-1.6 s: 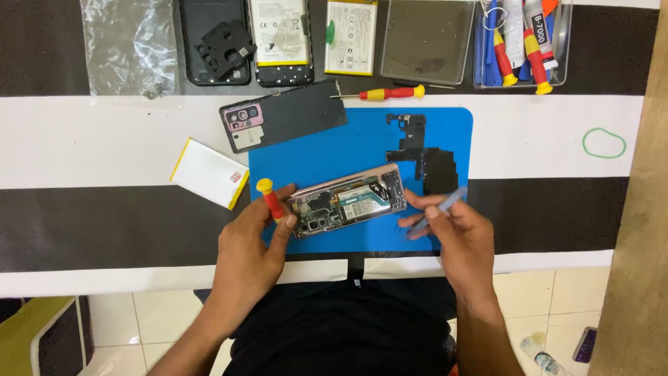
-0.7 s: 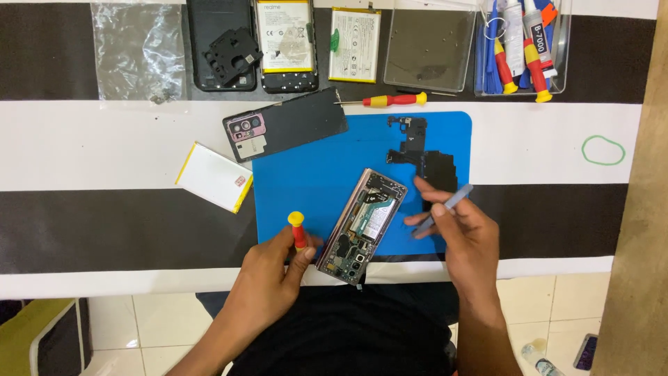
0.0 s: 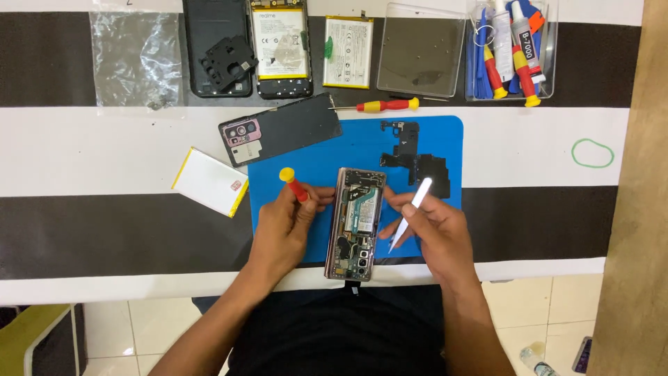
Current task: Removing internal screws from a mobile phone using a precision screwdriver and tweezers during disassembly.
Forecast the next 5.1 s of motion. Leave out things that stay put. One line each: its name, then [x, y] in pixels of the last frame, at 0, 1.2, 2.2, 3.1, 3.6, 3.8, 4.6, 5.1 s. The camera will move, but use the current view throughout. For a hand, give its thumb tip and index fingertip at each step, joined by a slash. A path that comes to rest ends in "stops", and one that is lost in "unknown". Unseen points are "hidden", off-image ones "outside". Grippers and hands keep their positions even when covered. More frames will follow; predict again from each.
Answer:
opened pink-framed smartphone: [355, 223] [354, 206] stops
red and yellow precision screwdriver: [299, 191] [285, 151] [328, 103] [328, 135] [365, 126] [372, 128] [435, 152] [443, 135]
metal tweezers: [411, 213] [413, 199] [423, 196] [352, 185] [335, 137] [338, 131] [329, 129] [317, 127]
left hand: [313, 195]/[317, 203] [305, 162]/[309, 162] [339, 124]/[345, 98] [337, 154]/[358, 142] [338, 138]/[314, 69] [342, 135]/[363, 113] [338, 135]/[343, 124] [339, 138]/[339, 125]
right hand: [406, 208]/[390, 201] [408, 191]/[394, 184] [418, 185]/[414, 179] [348, 150]/[337, 157] [348, 157]/[346, 150] [351, 154]/[351, 141] [407, 151]/[408, 146] [419, 145]/[454, 108]

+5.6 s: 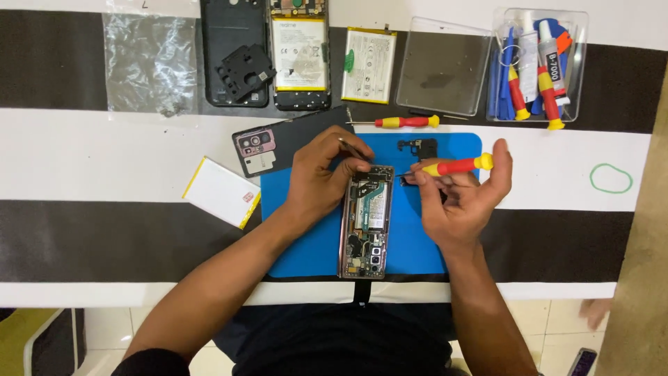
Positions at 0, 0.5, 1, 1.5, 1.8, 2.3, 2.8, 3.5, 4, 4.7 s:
red and yellow precision screwdriver: [447, 168] [440, 167] [437, 169] [425, 174] [422, 181] [434, 176] [425, 174] [421, 180] stops
metal tweezers: [355, 150] [346, 137] [345, 136] [351, 139] stops
left hand: [369, 156]/[368, 151] [358, 144]/[356, 134] [356, 142]/[355, 134] [360, 144]/[359, 136] stops
right hand: [421, 177]/[497, 143] [416, 171]/[485, 144] [413, 174]/[482, 150] [406, 176]/[458, 160] [411, 178]/[444, 169] [424, 172]/[464, 170] [416, 175]/[449, 169] [411, 177]/[447, 175] [418, 178]/[442, 176] [411, 179]/[442, 174]

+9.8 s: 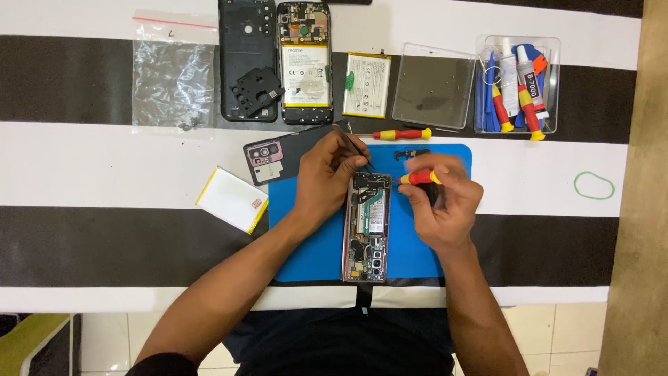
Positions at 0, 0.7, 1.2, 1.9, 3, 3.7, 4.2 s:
red and yellow precision screwdriver: [417, 178] [425, 182] [428, 178] [433, 176] stops
metal tweezers: [355, 148] [355, 148] [358, 150] [364, 163] [362, 160] [362, 161] [363, 153]
left hand: [362, 150]/[361, 145] [362, 151]/[361, 146] [366, 155]/[364, 150] [378, 171]/[376, 162] [375, 166]/[373, 160] [374, 164]/[373, 164] [376, 159]/[374, 160]
right hand: [405, 181]/[437, 169] [422, 181]/[450, 177] [427, 178]/[454, 170] [445, 172]/[468, 166] [449, 178]/[473, 175] [451, 175]/[478, 168] [449, 173]/[475, 166]

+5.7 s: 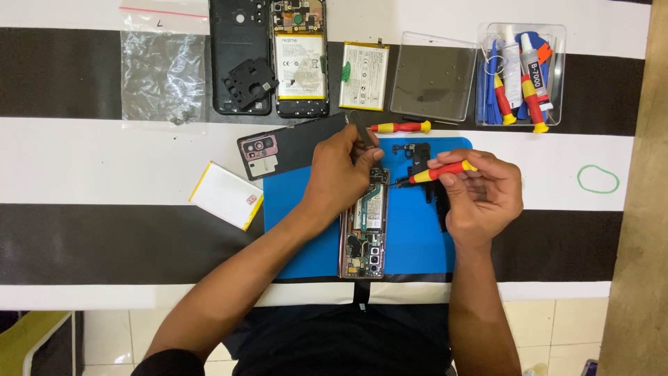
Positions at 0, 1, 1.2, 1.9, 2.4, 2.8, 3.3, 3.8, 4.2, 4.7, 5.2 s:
red and yellow precision screwdriver: [436, 173] [435, 174] [435, 173] [436, 170] [436, 162] stops
right hand: [447, 169]/[473, 157] [450, 168]/[475, 156] [450, 168]/[473, 156] [452, 165]/[478, 156] [456, 152]/[478, 138] stops

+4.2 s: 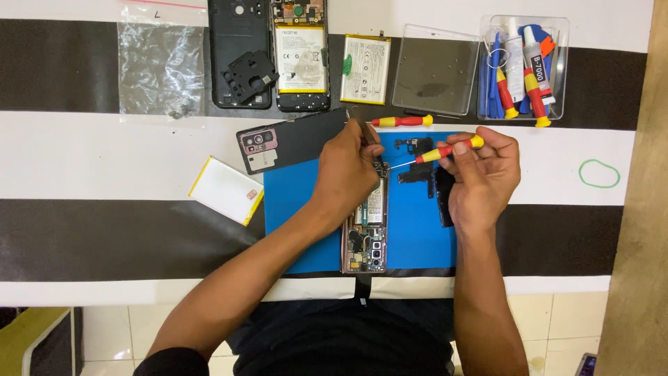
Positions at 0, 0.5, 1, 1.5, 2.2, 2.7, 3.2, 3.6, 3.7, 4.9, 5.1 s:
red and yellow precision screwdriver: [437, 154] [437, 155] [435, 156] [433, 155] [434, 155] [449, 154] [441, 155] [440, 157] [440, 157] [434, 208] [455, 219]
metal tweezers: [366, 133] [366, 132] [363, 131] [362, 133] [362, 133] [364, 132] [365, 130] [362, 129] [363, 128] [402, 188] [450, 206]
left hand: [378, 143]/[374, 142] [375, 139]/[372, 139] [375, 138]/[370, 139] [373, 139]/[368, 139] [375, 142]/[370, 140] [374, 141]/[370, 140] [373, 138]/[372, 138] [371, 135]/[370, 133] [370, 134]/[369, 133] [409, 209]/[430, 159] [403, 222]/[418, 179]
right hand: [460, 143]/[480, 129] [462, 144]/[480, 130] [457, 144]/[477, 130] [455, 144]/[474, 129] [456, 144]/[476, 129] [473, 142]/[496, 127] [465, 143]/[485, 127] [462, 144]/[482, 127] [463, 145]/[482, 128] [402, 207]/[405, 196] [423, 216]/[426, 207]

